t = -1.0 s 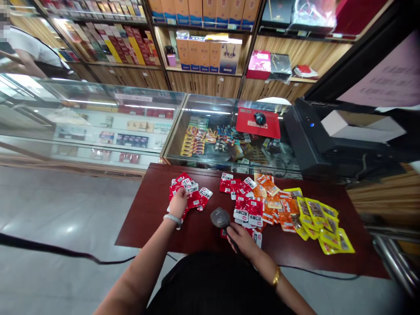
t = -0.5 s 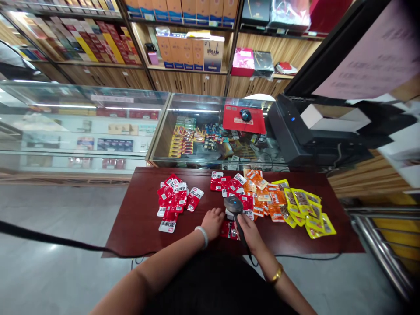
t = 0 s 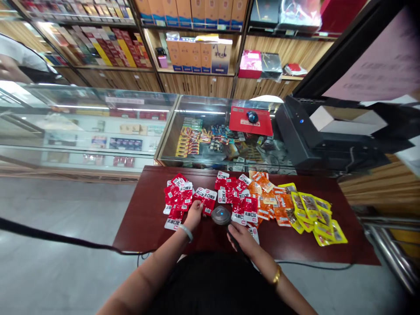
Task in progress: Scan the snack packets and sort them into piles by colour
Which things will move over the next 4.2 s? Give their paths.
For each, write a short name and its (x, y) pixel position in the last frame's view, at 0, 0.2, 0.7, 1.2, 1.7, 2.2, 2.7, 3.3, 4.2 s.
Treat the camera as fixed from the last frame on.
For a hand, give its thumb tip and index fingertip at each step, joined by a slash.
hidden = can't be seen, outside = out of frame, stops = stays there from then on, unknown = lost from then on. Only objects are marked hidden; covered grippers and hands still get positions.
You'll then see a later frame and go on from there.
black handheld barcode scanner: (224, 220) (217, 222) (218, 220) (225, 219) (234, 219) (225, 216) (217, 219) (233, 216) (218, 215)
red and white snack packet: (208, 201) (203, 200) (174, 203) stops
red and white snack packet: hidden hidden hidden (222, 193) (223, 193) (213, 209) (184, 221) (187, 206) hidden
red and white snack packet: (222, 180) (222, 180) (222, 180) (222, 180) (222, 180) (222, 180) (222, 180) (222, 179) (204, 193)
left hand: (205, 202)/(203, 207) (200, 203)/(198, 208) (175, 209)/(171, 211) (182, 204)/(168, 195) (222, 201)/(222, 193) (208, 213)/(207, 211) (182, 222)/(178, 219) (222, 186)/(214, 180) (201, 196)/(202, 198)
right hand: (228, 225)/(227, 231) (221, 226)/(220, 232) (221, 224)/(220, 227) (229, 224)/(228, 230) (237, 226)/(234, 230) (230, 221)/(230, 229) (221, 223)/(221, 229) (236, 221)/(235, 228) (222, 219)/(222, 226)

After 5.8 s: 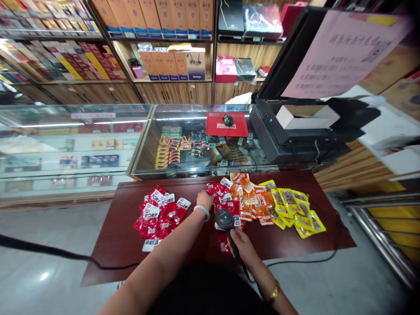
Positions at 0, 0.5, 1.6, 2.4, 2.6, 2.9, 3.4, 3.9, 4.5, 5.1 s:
black handheld barcode scanner: (226, 225) (222, 225) (204, 219) (183, 229) (190, 225) (195, 220) (219, 216) (260, 210) (246, 214) (189, 231)
red and white snack packet: (212, 192) (210, 193) (195, 210) (148, 216) (150, 216) (150, 216) (150, 216) (150, 216) (150, 216) hidden
red and white snack packet: hidden hidden (225, 186) (225, 186) (225, 186) (225, 186) (225, 186) (227, 184) (221, 188) (177, 207)
left hand: (214, 195)/(210, 194) (205, 199)/(205, 198) (187, 213)/(188, 211) (154, 218)/(150, 219) (173, 222)/(174, 228) (207, 248)/(206, 256) (224, 229)/(230, 245) (229, 185)/(220, 184) (218, 190)/(214, 190) (175, 212)/(170, 213)
right hand: (230, 229)/(230, 237) (225, 230)/(225, 237) (206, 225)/(209, 232) (184, 235)/(188, 239) (190, 226)/(190, 234) (203, 221)/(195, 235) (227, 219)/(218, 236) (265, 212)/(254, 216) (251, 218)/(243, 225) (191, 239)/(193, 240)

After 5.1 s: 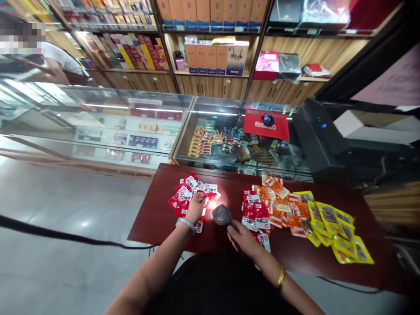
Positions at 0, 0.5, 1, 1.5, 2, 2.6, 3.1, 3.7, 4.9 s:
black handheld barcode scanner: (224, 219) (223, 219) (266, 227) (282, 231) (265, 223) (222, 222) (233, 220) (268, 228) (224, 221)
red and white snack packet: (209, 194) (197, 204) (200, 206) (200, 206) (200, 206) hidden hidden hidden hidden
red and white snack packet: hidden (247, 217) (254, 218) (269, 222) (258, 219) (205, 217) (198, 210) hidden hidden
red and white snack packet: hidden hidden hidden hidden hidden (253, 194) (253, 194) (259, 190) (197, 204)
left hand: (208, 198)/(203, 198) (188, 200)/(182, 195) (250, 214)/(249, 219) (266, 219)/(262, 220) (253, 219)/(250, 214) (209, 221)/(204, 217) (199, 209)/(193, 211) (255, 199)/(249, 183) (198, 205)/(191, 200)
right hand: (227, 226)/(225, 228) (226, 226)/(225, 228) (269, 233)/(264, 238) (287, 237)/(278, 243) (271, 229)/(266, 235) (225, 229)/(224, 230) (236, 227)/(237, 232) (271, 234)/(265, 239) (227, 228)/(226, 230)

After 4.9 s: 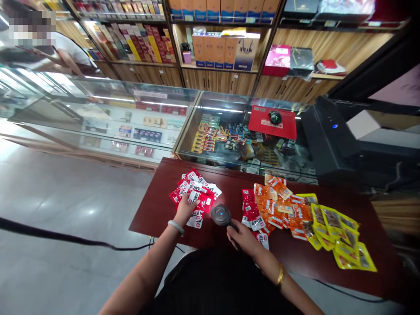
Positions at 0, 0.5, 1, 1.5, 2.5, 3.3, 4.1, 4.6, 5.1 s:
black handheld barcode scanner: (223, 219) (220, 217) (250, 221) (265, 228) (266, 229) (222, 222) (256, 226) (265, 225) (247, 214)
red and white snack packet: (198, 199) (190, 196) (194, 188) hidden hidden hidden hidden hidden hidden
red and white snack packet: hidden (250, 208) (250, 208) (250, 208) (243, 213) (195, 199) (195, 196) hidden hidden
red and white snack packet: (248, 196) (248, 196) (248, 196) (248, 196) (248, 196) (248, 196) (248, 199) (249, 199) (235, 201)
left hand: (198, 201)/(192, 195) (193, 197)/(187, 193) (228, 198)/(225, 188) (249, 200)/(245, 189) (243, 210)/(243, 208) (197, 196)/(198, 201) (247, 201)/(243, 189) (251, 203)/(247, 190) (238, 201)/(232, 184)
right hand: (226, 226)/(225, 228) (223, 224)/(223, 228) (253, 228)/(250, 233) (269, 234)/(262, 239) (269, 235)/(265, 240) (225, 230)/(223, 229) (258, 232)/(255, 236) (268, 231)/(264, 236) (250, 221)/(246, 224)

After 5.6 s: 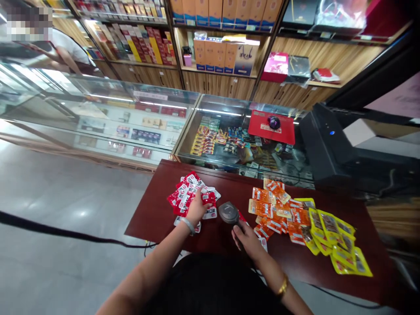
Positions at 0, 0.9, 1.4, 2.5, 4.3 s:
black handheld barcode scanner: (230, 217) (270, 227) (245, 229) (237, 228) (234, 239)
red and white snack packet: (207, 205) (198, 202) (198, 202) hidden hidden
red and white snack packet: (241, 217) (245, 225) (231, 203) (186, 191) hidden
red and white snack packet: (261, 243) (261, 243) (261, 243) (261, 243) (219, 215)
left hand: (209, 204)/(202, 187) (242, 222)/(247, 214) (230, 200)/(226, 200) (182, 191)/(180, 191) (212, 212)/(211, 211)
right hand: (233, 225)/(231, 227) (272, 234)/(267, 238) (249, 237)/(246, 241) (240, 236)/(238, 238) (239, 249)/(236, 248)

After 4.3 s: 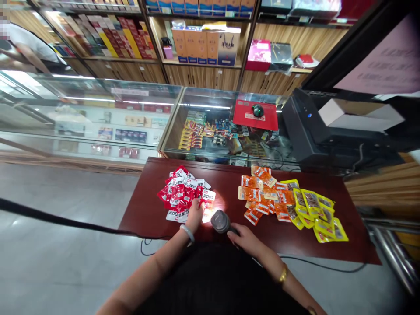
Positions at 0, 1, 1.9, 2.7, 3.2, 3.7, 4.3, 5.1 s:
black handheld barcode scanner: (222, 224) (234, 218) (262, 213) (238, 192) (255, 195) (245, 196) (233, 194) (274, 219)
red and white snack packet: (208, 204) (189, 197) (199, 198) hidden hidden hidden hidden hidden
orange snack packet: hidden (255, 214) (245, 199) (220, 177) stops
orange snack packet: hidden hidden (250, 181) (250, 181) (251, 180) (224, 186) (217, 189) (218, 189)
left hand: (202, 203)/(201, 202) (208, 208)/(212, 196) (237, 197)/(237, 198) (216, 178)/(215, 178) (247, 183)/(245, 174) (223, 192)/(218, 187) (212, 195)/(209, 191) (250, 195)/(251, 193)
right hand: (226, 232)/(225, 232) (237, 226)/(236, 228) (267, 218)/(260, 221) (241, 196)/(239, 202) (258, 198)/(255, 206) (248, 201)/(248, 208) (235, 198)/(234, 204) (276, 223)/(272, 229)

